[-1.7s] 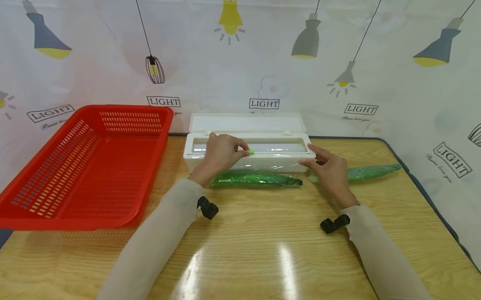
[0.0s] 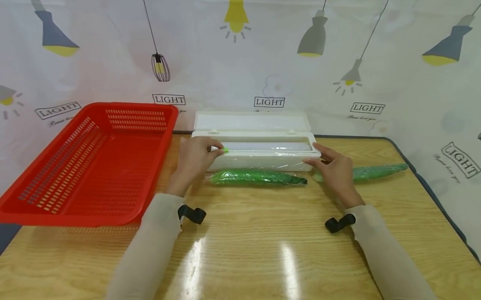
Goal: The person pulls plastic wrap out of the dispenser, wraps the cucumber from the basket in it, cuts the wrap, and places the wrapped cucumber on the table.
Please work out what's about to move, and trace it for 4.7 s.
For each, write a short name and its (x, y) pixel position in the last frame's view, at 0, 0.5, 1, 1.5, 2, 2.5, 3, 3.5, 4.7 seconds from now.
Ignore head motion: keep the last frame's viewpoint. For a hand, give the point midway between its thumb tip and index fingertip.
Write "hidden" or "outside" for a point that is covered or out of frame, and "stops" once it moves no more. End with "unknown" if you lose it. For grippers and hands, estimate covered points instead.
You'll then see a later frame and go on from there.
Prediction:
small green cutter slider: (225, 151) (224, 150) (220, 150) (218, 150) (211, 149) (205, 150) (202, 150) (196, 147) hidden
left hand: (226, 150) (224, 149) (220, 149) (218, 150) (211, 150) (204, 148) (201, 148) (197, 145) (222, 147)

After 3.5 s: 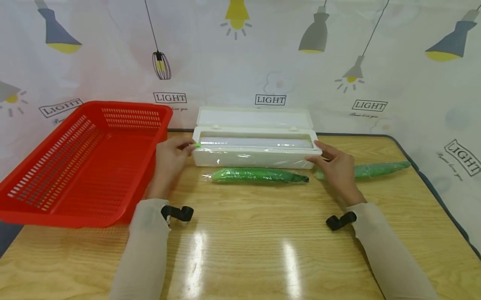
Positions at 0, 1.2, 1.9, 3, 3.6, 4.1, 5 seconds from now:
cucumber in clear plastic wrap: (259, 175) (259, 175) (262, 177) (263, 178) (265, 181) (263, 204) (261, 212)
left hand: (198, 143) (223, 145) (237, 161) (243, 178) (243, 179) (237, 202) (234, 208)
right hand: (308, 150) (308, 149) (307, 148) (305, 151) (306, 152) (301, 161) (314, 159)

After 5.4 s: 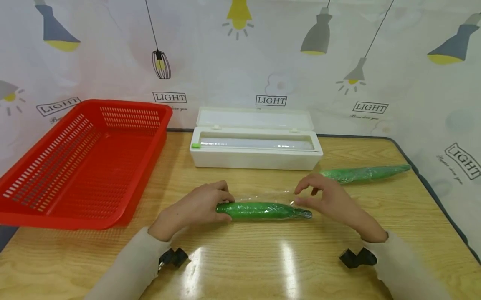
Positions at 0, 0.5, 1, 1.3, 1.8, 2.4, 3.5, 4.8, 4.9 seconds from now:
left hand: (234, 208) (233, 207) (226, 207) (226, 205) (228, 204) (226, 202) (224, 198) stops
right hand: (295, 193) (284, 211) (285, 208) (286, 207) (288, 211) (292, 206) (293, 201) stops

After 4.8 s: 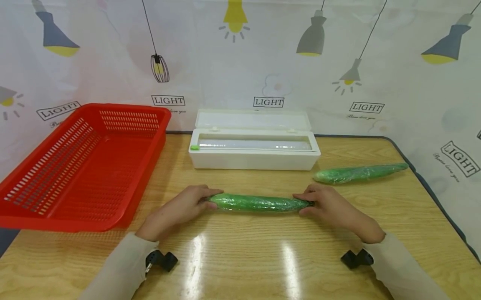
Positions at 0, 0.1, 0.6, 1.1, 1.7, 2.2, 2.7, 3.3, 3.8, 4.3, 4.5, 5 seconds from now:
cucumber in clear plastic wrap: (259, 203) (258, 204) (259, 202) (258, 201) (260, 201) (260, 195) (261, 191) (263, 192) (265, 196) (270, 197) (269, 196) (266, 194)
right hand: (294, 201) (294, 202) (299, 204) (300, 203) (301, 204) (300, 197) (300, 185) (306, 188) (311, 191) (318, 185) (315, 184) (314, 189)

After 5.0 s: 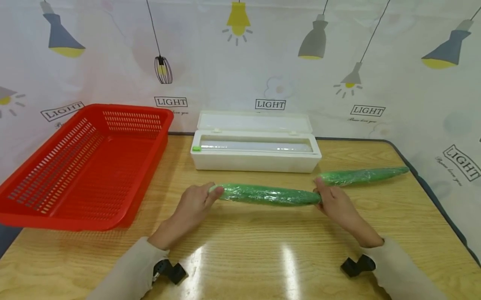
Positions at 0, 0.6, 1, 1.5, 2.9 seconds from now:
cucumber in clear plastic wrap: (267, 195) (267, 194) (265, 194) (271, 198) (331, 199)
left hand: (217, 193) (215, 192) (211, 189) (221, 201) (284, 195)
right hand: (315, 191) (315, 192) (313, 190) (314, 190) (368, 190)

